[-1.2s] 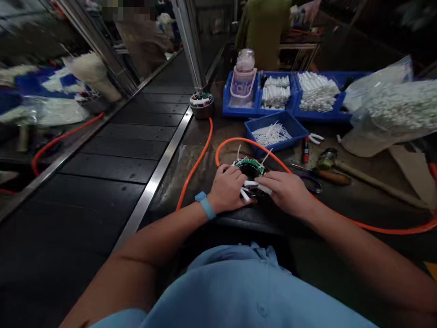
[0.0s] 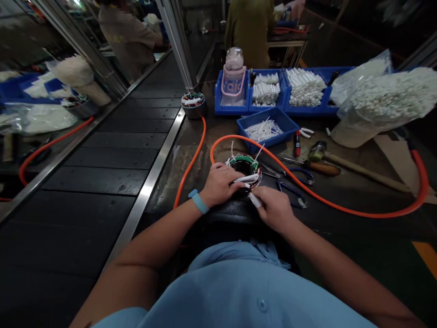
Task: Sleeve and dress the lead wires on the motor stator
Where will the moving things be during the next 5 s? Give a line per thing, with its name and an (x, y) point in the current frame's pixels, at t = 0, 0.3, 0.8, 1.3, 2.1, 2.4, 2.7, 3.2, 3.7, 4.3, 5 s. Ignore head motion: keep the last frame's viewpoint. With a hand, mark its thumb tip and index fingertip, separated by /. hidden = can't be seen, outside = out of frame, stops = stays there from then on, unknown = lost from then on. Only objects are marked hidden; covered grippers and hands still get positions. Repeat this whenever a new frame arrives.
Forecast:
white insulating sleeve: hidden hidden hidden hidden hidden hidden (275, 130) (250, 182) stops
left hand: (247, 184)/(245, 178) (248, 183)/(242, 182) (248, 185)/(242, 183) (248, 185)/(242, 180) (246, 184)/(244, 179) (246, 184)/(244, 179) (249, 187)/(245, 178) (250, 195)/(243, 181) (247, 193)/(247, 176) (250, 190)/(246, 186) (250, 188)/(248, 177)
right hand: (256, 198)/(250, 198) (259, 190)/(248, 189) (251, 178)/(244, 179) (318, 101)/(316, 92) (312, 79)/(320, 71) (316, 72)/(320, 68) (286, 126)/(282, 125) (261, 182)/(252, 183) (256, 194)/(244, 190) (262, 184)/(248, 175) (258, 181)/(250, 184)

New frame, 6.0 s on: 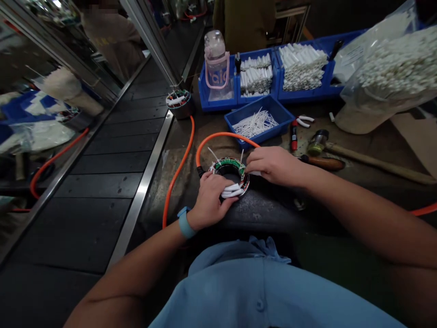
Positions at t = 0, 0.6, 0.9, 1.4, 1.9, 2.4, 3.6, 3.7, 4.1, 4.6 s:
left hand: (237, 197)/(235, 188) (234, 195)/(237, 181) (234, 189)/(239, 179) (236, 193)/(237, 184) (228, 185)/(229, 176) (229, 187)/(233, 185) (233, 200)/(235, 186) (232, 199)/(234, 185) (230, 196)/(233, 190) (232, 187)/(234, 187)
right hand: (251, 171)/(247, 176) (255, 176)/(245, 179) (260, 185)/(250, 186) (253, 175)/(243, 174) (249, 178)/(236, 182) (249, 173)/(240, 175) (246, 180)/(240, 186) (246, 179)/(240, 185) (248, 178)/(244, 184) (251, 182)/(241, 183)

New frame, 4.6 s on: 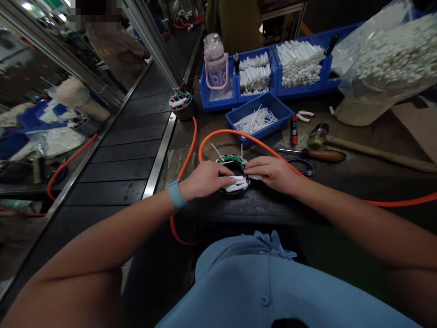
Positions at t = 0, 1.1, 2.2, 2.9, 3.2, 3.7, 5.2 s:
left hand: (235, 181)/(237, 181) (256, 188)/(241, 174) (247, 188)/(242, 176) (240, 190)/(241, 182) (245, 195)/(244, 178) (239, 191)/(240, 184) (236, 193)/(240, 180)
right hand: (252, 175)/(243, 177) (252, 176)/(248, 179) (247, 175)/(246, 177) (250, 180)/(248, 179) (247, 182)/(244, 178) (249, 185)/(247, 183) (248, 177)/(244, 180)

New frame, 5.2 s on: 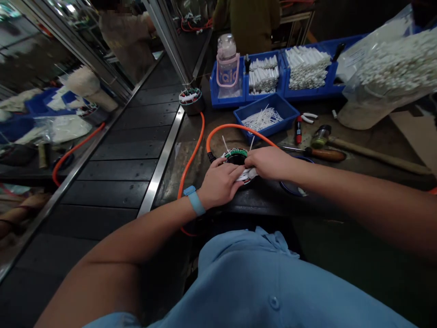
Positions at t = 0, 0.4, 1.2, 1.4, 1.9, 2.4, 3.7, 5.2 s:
white cable tie: hidden hidden hidden hidden (265, 199) (263, 198) (254, 176) (242, 141)
left hand: (244, 181)/(247, 170) (248, 178)/(248, 164) (250, 176)/(250, 166) (250, 177)/(250, 167) (251, 177)/(251, 168) (252, 178)/(251, 168) (249, 177)/(255, 172) (254, 178)/(243, 176)

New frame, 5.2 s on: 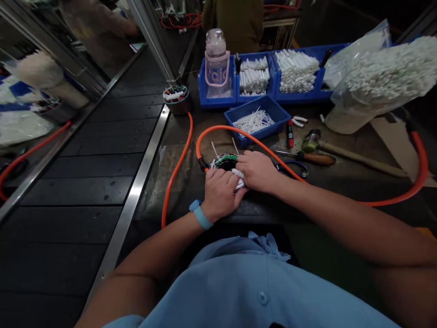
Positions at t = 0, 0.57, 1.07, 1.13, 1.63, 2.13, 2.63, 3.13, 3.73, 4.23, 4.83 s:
motor stator with orange cable: (227, 171) (232, 172) (233, 176) (233, 174) (231, 174) (232, 177) (233, 178) (233, 177) (237, 174) stops
wooden-handled mallet: (348, 156) (351, 157) (362, 147) (352, 154) (276, 213) (283, 158) (274, 206) (306, 172) (367, 149) (355, 164) (355, 164)
left hand: (249, 188)/(237, 185) (245, 189)/(243, 163) (246, 198)/(234, 186) (247, 197)/(235, 185) (246, 196)/(235, 185) (224, 187)/(230, 183) (224, 186)/(228, 185) (225, 187)/(231, 185) (232, 188)/(236, 182) (233, 187)/(236, 183) (231, 189)/(238, 172)
right hand: (238, 172)/(241, 175) (333, 154)/(335, 141) (349, 159)/(354, 159) unknown

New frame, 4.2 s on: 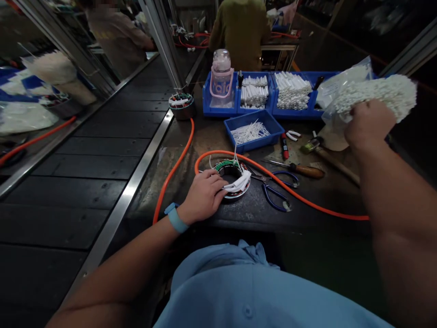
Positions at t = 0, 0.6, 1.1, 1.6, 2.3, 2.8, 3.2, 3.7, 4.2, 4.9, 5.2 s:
white cable tie: hidden (292, 161) (245, 220) (245, 221) (244, 220) (243, 221) (241, 218) (237, 198) (232, 192) (200, 176) (205, 173)
left hand: (227, 192)/(230, 188) (225, 194)/(232, 178) (228, 194)/(233, 178) (228, 194)/(234, 177) (228, 194)/(234, 177) (228, 194)/(234, 177) (229, 194)/(235, 176) (230, 192)/(237, 188) (228, 192)/(237, 188) (239, 201)/(229, 190) (240, 204)/(232, 191)

